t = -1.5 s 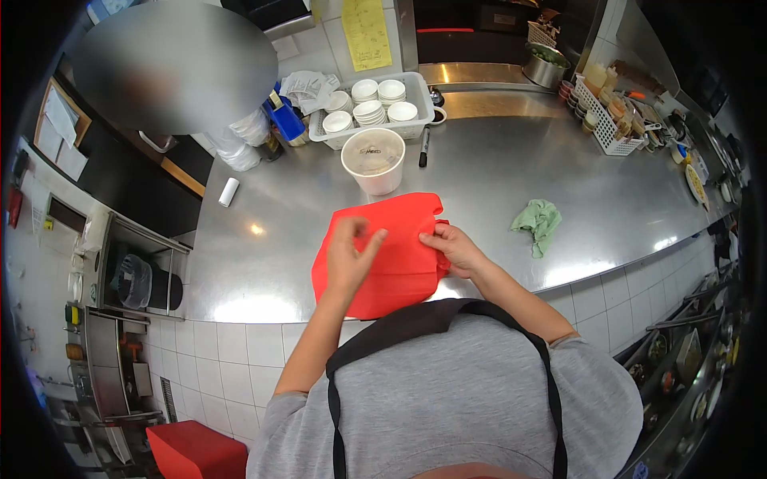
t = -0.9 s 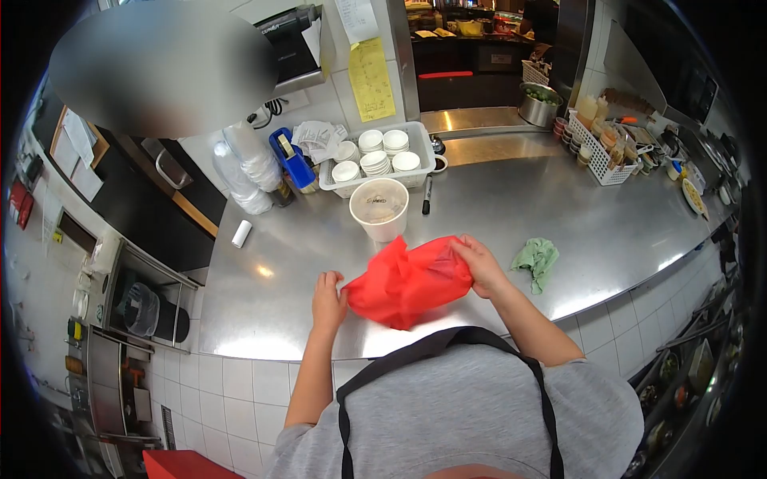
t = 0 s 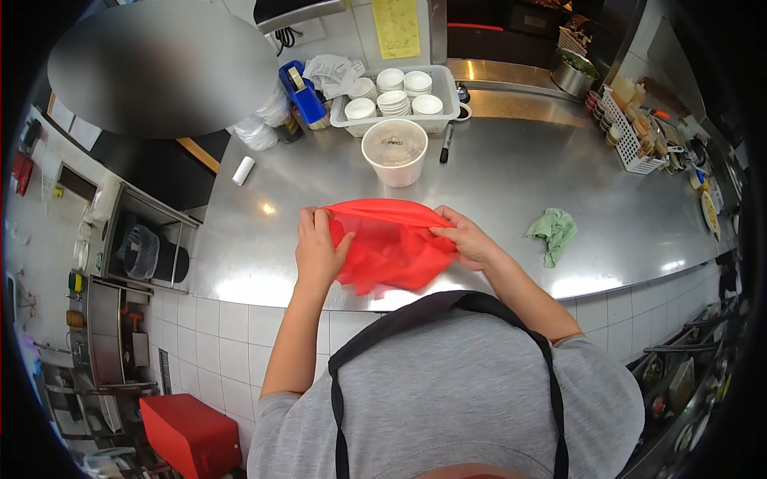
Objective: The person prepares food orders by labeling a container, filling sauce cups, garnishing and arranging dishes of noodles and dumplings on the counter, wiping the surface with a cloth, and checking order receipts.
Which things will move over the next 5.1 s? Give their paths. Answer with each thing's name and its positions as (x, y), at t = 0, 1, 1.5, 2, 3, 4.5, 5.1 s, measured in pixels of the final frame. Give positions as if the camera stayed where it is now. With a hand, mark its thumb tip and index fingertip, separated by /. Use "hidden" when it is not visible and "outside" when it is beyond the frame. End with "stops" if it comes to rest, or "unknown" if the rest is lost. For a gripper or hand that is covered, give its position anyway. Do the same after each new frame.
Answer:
red plastic bag: (391, 245) (381, 230) (357, 268) (355, 225) (341, 198) stops
white lidded paper food tub: (395, 151) (371, 133) (368, 221) (343, 207) (371, 202) hidden hidden
green cloth: (552, 234) (552, 234) (552, 234) (552, 234) (504, 268) (624, 196) (624, 195)
wooden clothespin: hidden hidden hidden hidden hidden (660, 152) (638, 80)
left hand: (329, 231)/(336, 218) (350, 259)/(345, 221) (339, 249)/(324, 200) (323, 219)/(311, 211) (518, 247)/(528, 223) (627, 186)/(629, 173) (629, 191)/(623, 180)
right hand: (431, 230)/(429, 227) (410, 128)/(416, 128) (388, 199)/(394, 199) (387, 186)/(387, 196) (508, 299)/(522, 268) (662, 154)/(662, 148) (639, 76)/(640, 74)

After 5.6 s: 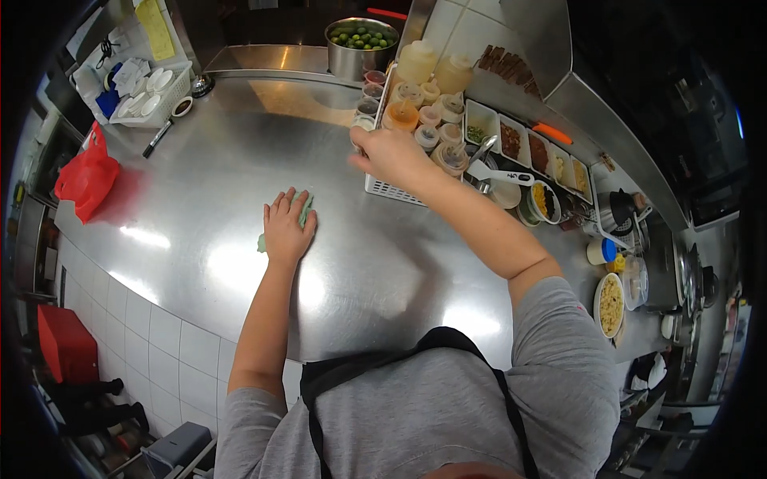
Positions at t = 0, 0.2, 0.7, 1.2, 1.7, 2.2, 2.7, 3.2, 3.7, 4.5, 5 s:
green cloth: (291, 223) (290, 221) (291, 219) (300, 219) (306, 218) (298, 221) (294, 219) (294, 218) (297, 217) (426, 263) (427, 263)
wooden clothespin: hidden (369, 155) (531, 101) hidden hidden hidden hidden hidden hidden hidden hidden
wooden clothespin: hidden hidden (367, 152) (367, 152) (367, 152) (369, 154) (493, 93) hidden hidden hidden hidden
left hand: (312, 213)/(305, 192) (310, 214)/(304, 193) (310, 213)/(304, 193) (311, 211)/(304, 193) (312, 211)/(307, 193) (312, 211)/(305, 194) (310, 211)/(303, 194) (310, 211)/(303, 194) (307, 207)/(307, 190) (416, 266)/(408, 250) (418, 266)/(410, 251)
right hand: (356, 158)/(369, 147) (374, 144)/(385, 138) (541, 110)/(543, 110) (605, 140)/(611, 137) (592, 121)/(595, 117) (375, 152)/(363, 147) (499, 95)/(502, 85) (534, 90)/(539, 81) (548, 155)/(561, 138) (622, 183)/(627, 184) (608, 183)/(609, 179)

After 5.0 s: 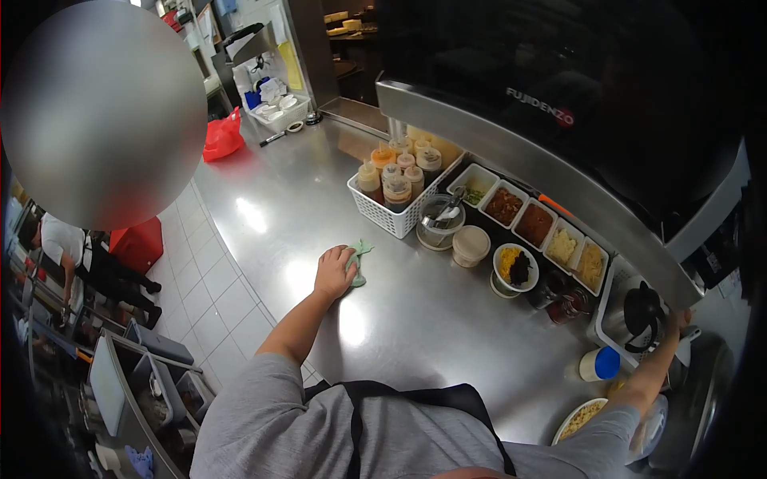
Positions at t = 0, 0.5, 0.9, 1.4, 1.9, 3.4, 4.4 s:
green cloth: (356, 262) (362, 269) (359, 268) (357, 269) (357, 269) (357, 269) (333, 264)
clear sauce cup with hinged lid: hidden hidden hidden (612, 343) (505, 386) (453, 356) (281, 262)
left hand: (354, 266)/(352, 251) (358, 266)/(357, 253) (357, 264)/(355, 251) (543, 309)/(563, 321) (512, 369)/(531, 371) (445, 363)/(461, 339) (294, 275)/(280, 241)
right hand: (643, 286)/(647, 283) (653, 310)/(657, 296) (667, 299)/(675, 290) (626, 351)/(634, 326) (650, 347)/(650, 348) (624, 364)/(633, 358) (326, 284)/(337, 260)

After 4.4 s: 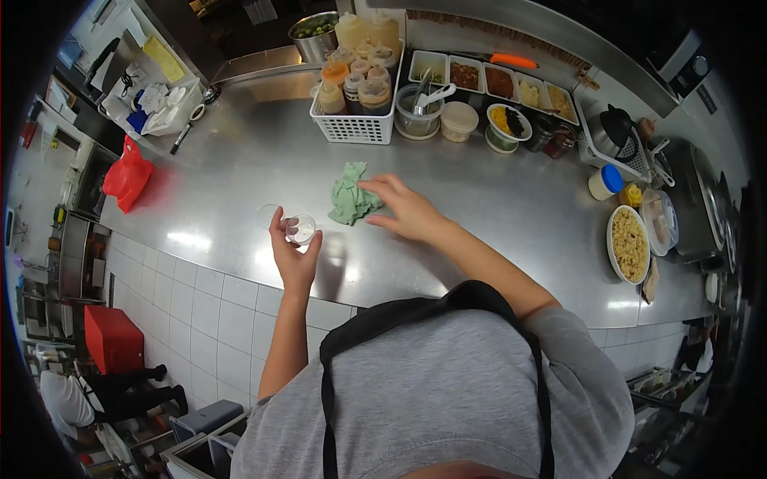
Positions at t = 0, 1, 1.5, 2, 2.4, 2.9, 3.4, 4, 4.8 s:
green cloth: (354, 196) (404, 155) stops
clear sauce cup with hinged lid: (300, 229) (310, 218) (309, 216) (309, 217) (317, 221) (374, 202) (386, 216) (387, 213) (391, 210)
labeled dark sauce squeeze bottle: hidden hidden hidden (341, 28) (376, 163) (408, 200) (420, 213) (422, 206) (426, 200)
left hand: (323, 233)/(284, 208) (320, 227)/(299, 203) (320, 225)/(300, 203) (319, 225)/(300, 204) (333, 227)/(311, 203) (383, 216)/(361, 181) (389, 229)/(378, 191) (395, 227)/(377, 188) (398, 225)/(379, 184)
right hand: (373, 216)/(367, 185) (365, 55)/(365, 44) (365, 53)/(365, 43) (342, 38)/(345, 10) (374, 158)/(388, 111) (404, 217)/(415, 186) (442, 222)/(429, 198) (447, 212)/(431, 191) (453, 206)/(436, 184)

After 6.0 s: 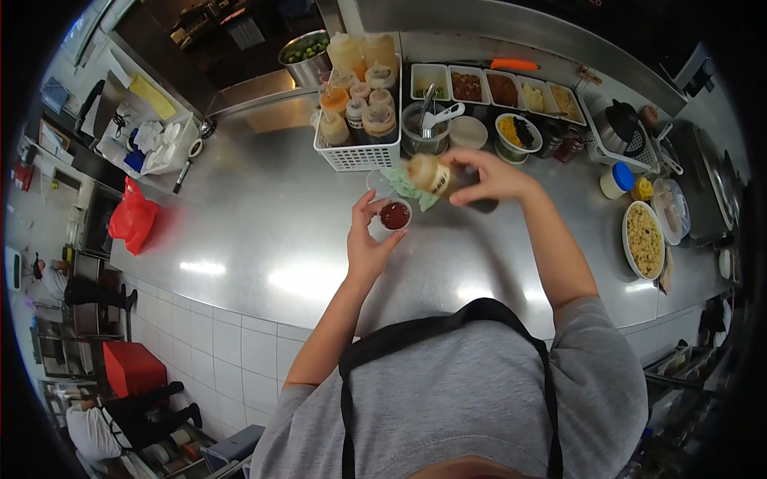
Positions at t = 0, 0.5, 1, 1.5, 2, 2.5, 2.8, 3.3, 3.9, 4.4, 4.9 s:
green cloth: (405, 186) (405, 186) (405, 186) (405, 186) (405, 186) (405, 186) (405, 186) (405, 186) (405, 186) (405, 186) (410, 281)
clear sauce cup with hinged lid: (394, 216) (371, 217) (366, 216) (368, 219) (385, 198) (397, 184) (410, 186) (400, 186) (400, 258) (420, 304) (359, 347)
labeled dark sauce squeeze bottle: (446, 181) (358, 50) (362, 70) (362, 70) (362, 70) (362, 70) (362, 70) (362, 70) hidden hidden hidden
left hand: (407, 233)/(375, 193) (386, 231)/(349, 198) (382, 228)/(345, 196) (383, 230)/(345, 198) (397, 213)/(364, 177) (409, 200)/(378, 162) (422, 202)/(389, 161) (412, 204)/(379, 163) (413, 277)/(358, 224) (410, 309)/(380, 294) (357, 357)/(333, 349)
right hand: (455, 202)/(440, 168) (356, 60)/(363, 35) (379, 67)/(382, 65) (447, 64)/(445, 61) (437, 97)/(435, 99) (426, 69)/(426, 68) (413, 170)/(408, 166) (428, 71)/(423, 62) (387, 220)/(384, 239) (407, 289)/(404, 283) (400, 286)/(411, 273)

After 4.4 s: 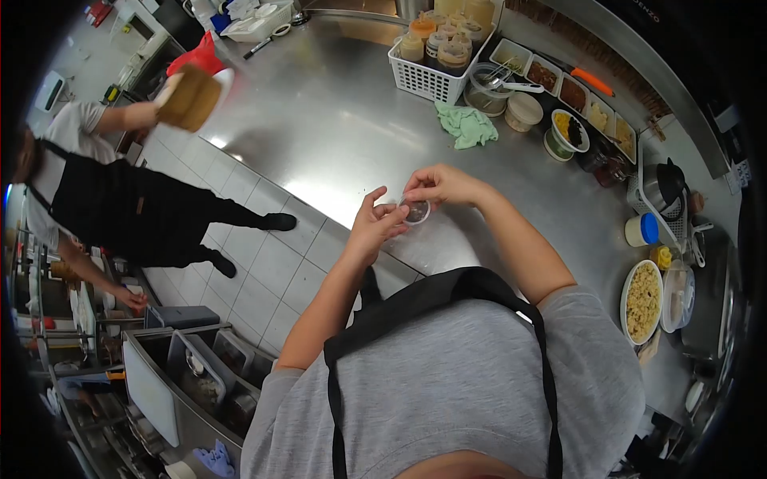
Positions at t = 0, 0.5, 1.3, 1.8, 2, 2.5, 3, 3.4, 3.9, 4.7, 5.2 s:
green cloth: (467, 123) (416, 192) (402, 169) stops
clear sauce cup with hinged lid: (415, 211) (339, 231) (222, 238) (232, 135) (244, 113) (215, 106) (214, 78) (216, 77) (216, 77) (216, 77) hidden
brown oil squeeze bottle: (411, 49) (411, 49) (411, 49) (411, 49) (411, 49) (411, 49) (411, 49) (407, 41) (333, 46) (330, 47) (345, 78)
bamboo steamer of dumplings: (182, 96) (182, 96) (182, 96) (182, 96) (182, 96) (182, 96) (182, 96) (182, 96) (182, 96) (221, 44) (192, 19)
left hand: (404, 207)/(383, 189) (332, 234)/(315, 223) (225, 232)/(217, 233) (196, 219)/(198, 219) (197, 202)/(197, 200) (219, 119)/(211, 113) (216, 80)/(210, 81) (219, 89)/(207, 86) (221, 90)/(212, 85) (318, 61)/(324, 64) (283, 12)/(288, 16)
right hand: (411, 186)/(410, 185) (405, 190)/(420, 187) (209, 217)/(232, 229) (214, 124)/(232, 133) (230, 95)/(245, 99) (235, 116)/(238, 110) (341, 39)/(352, 37) (394, 43)/(422, 32) (319, 50)/(342, 29) (313, 64)/(336, 40) (335, 90)/(354, 76)

